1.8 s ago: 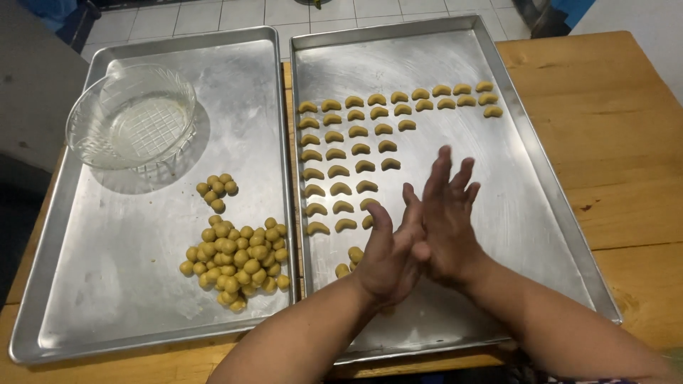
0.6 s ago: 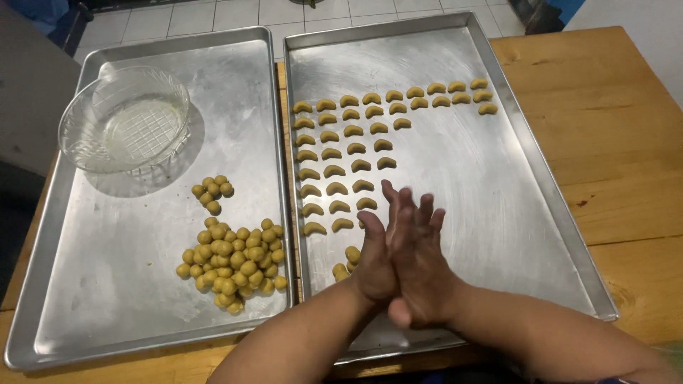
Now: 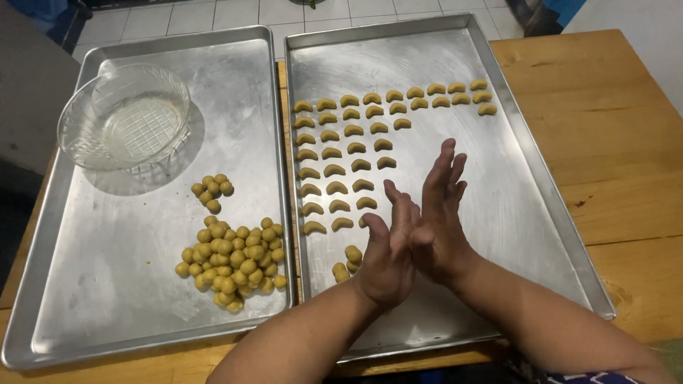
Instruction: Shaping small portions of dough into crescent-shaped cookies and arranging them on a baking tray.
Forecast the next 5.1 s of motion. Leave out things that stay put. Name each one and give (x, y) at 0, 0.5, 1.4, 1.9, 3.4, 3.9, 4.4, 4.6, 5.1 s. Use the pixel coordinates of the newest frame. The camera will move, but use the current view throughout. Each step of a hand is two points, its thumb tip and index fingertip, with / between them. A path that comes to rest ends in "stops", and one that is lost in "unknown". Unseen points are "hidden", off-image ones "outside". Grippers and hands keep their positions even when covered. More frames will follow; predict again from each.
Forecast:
small yellow dough piece: hidden hidden (395, 241) (404, 241) (404, 141) stops
small yellow dough piece: hidden hidden (384, 306) (384, 306) (384, 306) (384, 306) (407, 285) (402, 258) hidden
left hand: (361, 216)/(407, 176) (391, 223)/(423, 163) (343, 199)/(400, 182) (371, 194)/(386, 169) (367, 192)/(355, 171) (371, 177)/(389, 167) (402, 190)/(414, 191) (404, 194)/(431, 211) (353, 177)/(438, 174)
right hand: (420, 248)/(447, 153) (404, 280)/(431, 172) (401, 257)/(415, 174) (410, 253)/(403, 232) (410, 146)/(412, 140) (402, 246)/(400, 233) (410, 295)/(396, 269) (397, 263)/(399, 247) (403, 240)/(405, 182)

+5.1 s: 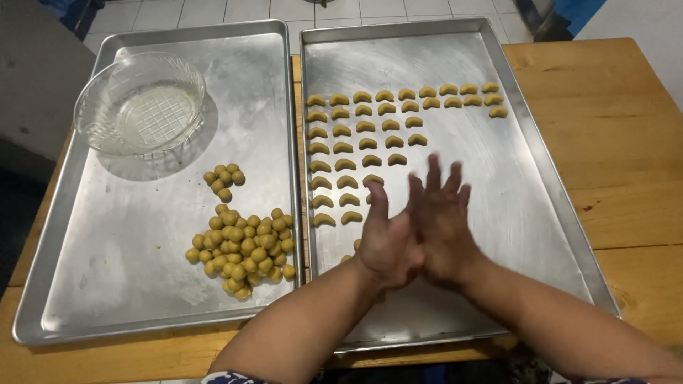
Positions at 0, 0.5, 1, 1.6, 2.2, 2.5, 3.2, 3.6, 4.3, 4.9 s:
left hand: (365, 166)/(449, 166) (377, 187)/(462, 185) (380, 187)/(456, 186) (372, 180)/(446, 187) (374, 192)/(437, 184) (390, 253)/(409, 186) (379, 190)/(439, 177) (386, 182)/(457, 178) (366, 196)/(418, 167) (378, 195)/(422, 160)
right hand: (410, 231)/(414, 174) (420, 226)/(449, 146) (418, 224)/(457, 138) (395, 310)/(405, 203) (429, 246)/(451, 155) (445, 257)/(439, 155) (427, 236)/(452, 144) (424, 264)/(450, 154) (408, 301)/(418, 197) (433, 241)/(456, 145)

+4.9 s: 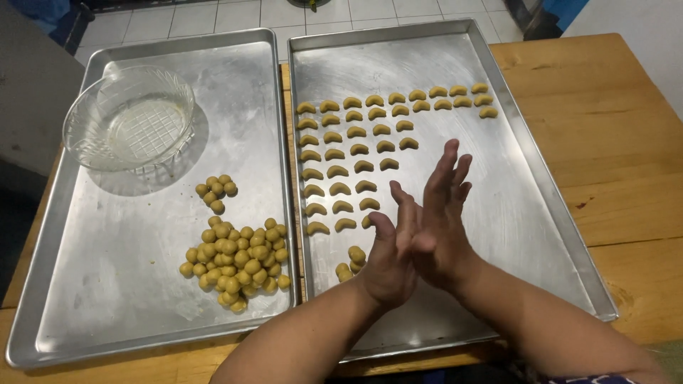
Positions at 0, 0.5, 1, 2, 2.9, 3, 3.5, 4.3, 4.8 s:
small yellow dough piece: hidden hidden hidden (418, 243) (411, 160) stops
small yellow dough piece: hidden hidden hidden hidden hidden hidden (373, 291) (409, 249) (413, 252)
left hand: (373, 208)/(417, 170) (366, 214)/(415, 174) (374, 201)/(433, 165) (394, 201)/(400, 176) (354, 182)/(345, 169) (359, 184)/(350, 170) (348, 173)/(360, 159) (396, 187)/(425, 188) (348, 188)/(401, 182)
right hand: (429, 253)/(450, 155) (408, 285)/(425, 179) (395, 305)/(411, 196) (419, 252)/(414, 239) (417, 162)/(419, 155) (417, 164)/(419, 156) (393, 245)/(391, 231) (402, 260)/(406, 245) (392, 323)/(367, 227)

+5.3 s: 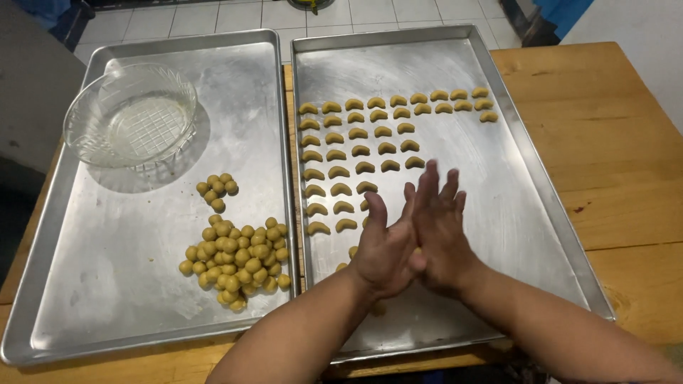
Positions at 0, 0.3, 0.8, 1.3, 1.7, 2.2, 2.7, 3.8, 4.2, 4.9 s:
small yellow dough piece: (417, 252) (415, 255) (412, 261) (417, 254) (422, 248) (424, 244) hidden (416, 242) (419, 240) (405, 259)
left hand: (367, 195)/(423, 189) (366, 195)/(429, 202) (363, 198)/(422, 192) (353, 204)/(440, 188) (358, 186)/(451, 167) (351, 201)/(433, 186) (365, 194)/(448, 186) (369, 212)/(437, 164) (391, 238)/(430, 160) (395, 280)/(425, 182)
right hand: (415, 274)/(424, 177) (392, 334)/(389, 215) (411, 290)/(417, 189) (432, 244)/(447, 154) (417, 265)/(431, 170) (433, 237)/(447, 152) (401, 259)/(428, 156) (427, 229)/(448, 149) (433, 225)/(454, 146) (422, 240)/(447, 151)

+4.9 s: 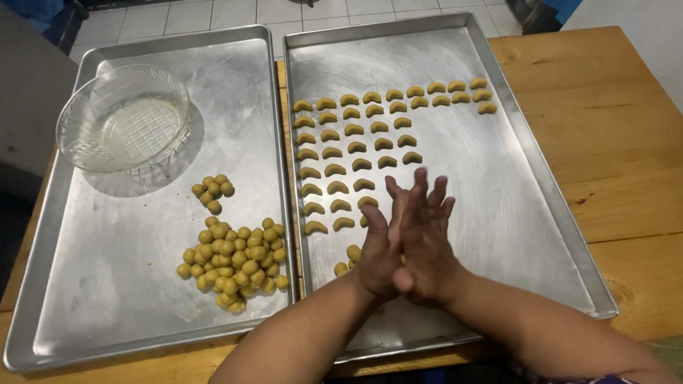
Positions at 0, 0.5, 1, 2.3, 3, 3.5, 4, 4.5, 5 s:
small yellow dough piece: (403, 259) (403, 244) (403, 232) (398, 181) (391, 182) stops
small yellow dough piece: (378, 309) (378, 309) (378, 309) (378, 309) (378, 309) (378, 308) (403, 244) hidden hidden
left hand: (393, 281)/(424, 180) (355, 201)/(423, 172) (335, 195)/(397, 177) (351, 173)/(339, 160) (357, 172)/(340, 158) (374, 172)/(394, 166) (393, 187)/(429, 193) (352, 175)/(431, 179) (363, 193)/(446, 188)
right hand: (421, 240)/(446, 148) (407, 251)/(433, 159) (404, 257)/(409, 223) (402, 184)/(404, 175) (399, 190)/(402, 174) (379, 328)/(397, 302) (404, 250)/(403, 232) (385, 253)/(399, 191) (426, 235)/(448, 154)

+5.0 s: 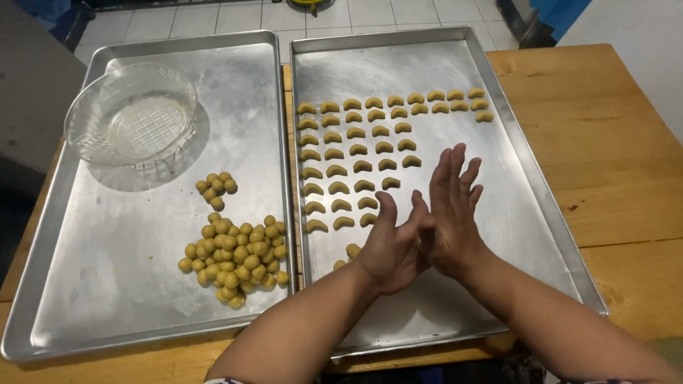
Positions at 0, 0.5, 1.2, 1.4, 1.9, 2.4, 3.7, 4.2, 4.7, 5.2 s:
small yellow dough piece: hidden hidden (418, 250) hidden hidden hidden hidden hidden hidden (397, 238)
left hand: (364, 191)/(443, 188) (370, 182)/(451, 184) (365, 192)/(432, 200) (372, 188)/(453, 203) (367, 184)/(447, 189) (363, 188)/(409, 214) (366, 180)/(445, 177) (366, 180)/(444, 174) (359, 192)/(427, 180) (344, 187)/(415, 174)
right hand: (423, 232)/(445, 156) (400, 224)/(437, 162) (401, 253)/(423, 178) (386, 260)/(424, 167) (370, 322)/(375, 210) (386, 312)/(389, 217) (390, 296)/(408, 193) (407, 248)/(431, 166) (416, 233)/(442, 153) (406, 257)/(430, 170)

